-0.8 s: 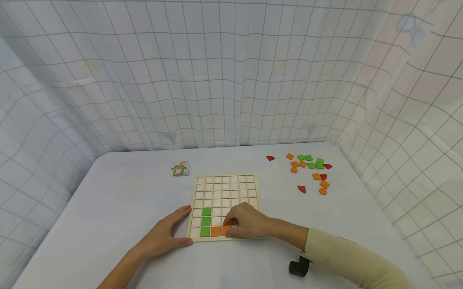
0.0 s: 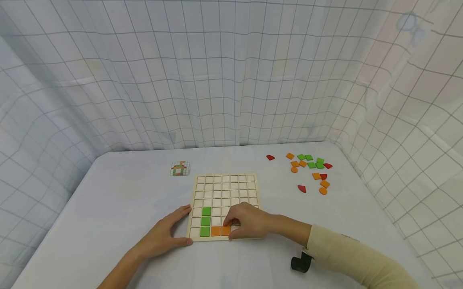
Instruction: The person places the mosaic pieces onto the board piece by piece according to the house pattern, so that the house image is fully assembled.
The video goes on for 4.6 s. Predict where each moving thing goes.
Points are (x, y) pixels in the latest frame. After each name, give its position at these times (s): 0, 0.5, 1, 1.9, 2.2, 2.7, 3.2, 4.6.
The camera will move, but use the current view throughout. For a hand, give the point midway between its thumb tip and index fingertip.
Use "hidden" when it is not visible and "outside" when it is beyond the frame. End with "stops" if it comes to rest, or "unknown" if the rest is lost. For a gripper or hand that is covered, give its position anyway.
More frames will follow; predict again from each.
green square tile: (320, 165) (320, 165) (320, 165) (320, 165) (320, 165) (318, 166) (319, 163) (261, 189)
right hand: (219, 233) (239, 210) (270, 177) (303, 162) (310, 164) (309, 166) (308, 163) (252, 191)

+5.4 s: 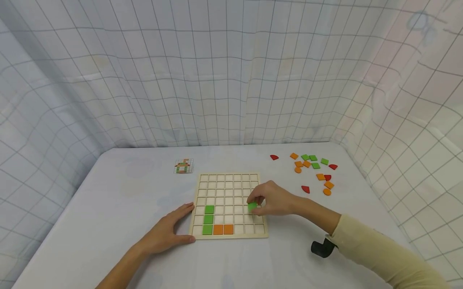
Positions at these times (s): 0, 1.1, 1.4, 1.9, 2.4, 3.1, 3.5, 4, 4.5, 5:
green square tile: (252, 206) (239, 228) stops
green square tile: (315, 166) (315, 166) (315, 166) (315, 166) (315, 166) (315, 166) (315, 166) (316, 166) (319, 164) (306, 162)
right hand: (242, 209) (228, 231) (228, 232) (233, 225) (257, 183) (292, 159) (310, 164) (308, 165) (311, 165) (298, 164)

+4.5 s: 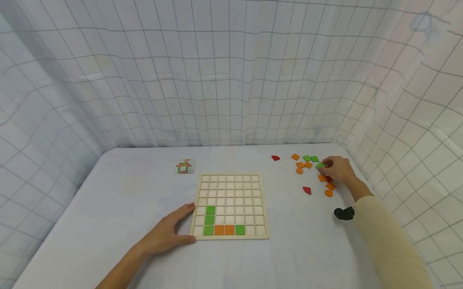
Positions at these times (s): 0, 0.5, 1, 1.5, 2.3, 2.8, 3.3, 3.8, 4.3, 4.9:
green square tile: (320, 165) (308, 163) (286, 172) (269, 185) (247, 212) (242, 219) stops
right hand: (313, 166) (300, 164) (278, 174) (262, 186) (239, 214) (233, 220) (231, 220) (239, 210) (268, 169) (298, 150)

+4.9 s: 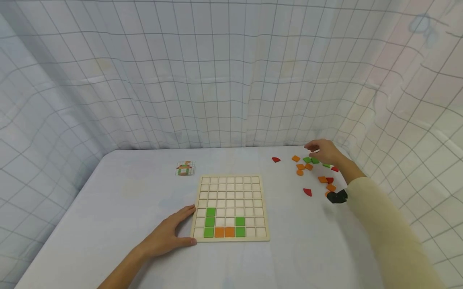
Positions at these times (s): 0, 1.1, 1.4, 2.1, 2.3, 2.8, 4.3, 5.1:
green square tile: (307, 160) (307, 157) (303, 155) (284, 160) (277, 166) (259, 181) (240, 211) (240, 212)
right hand: (299, 151) (298, 155) (294, 154) (274, 161) (268, 166) (250, 182) (230, 213) (236, 205)

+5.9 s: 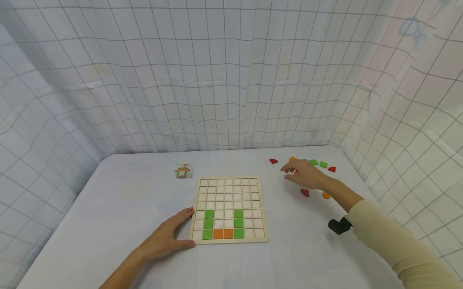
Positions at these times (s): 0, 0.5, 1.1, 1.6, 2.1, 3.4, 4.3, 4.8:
orange square tile: (297, 168) (297, 168) (298, 168) (293, 164) (270, 166) (215, 196) (210, 204) (210, 205)
right hand: (276, 174) (292, 168) (291, 167) (286, 164) (263, 166) (209, 197) (202, 205) (208, 200)

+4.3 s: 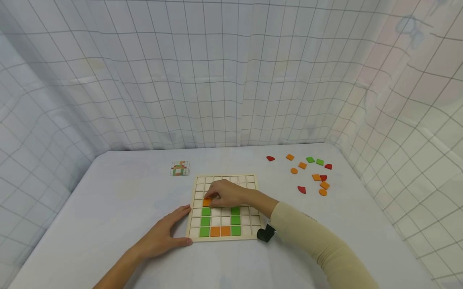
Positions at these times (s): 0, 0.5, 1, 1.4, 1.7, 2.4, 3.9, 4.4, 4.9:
orange square tile: (325, 185) (325, 185) (325, 185) (325, 185) (325, 185) (325, 185) (303, 177) (273, 178) (251, 183)
right hand: (199, 202) (205, 198) (231, 186) (260, 176) (280, 174) (316, 182) (296, 178) (264, 179) (244, 184)

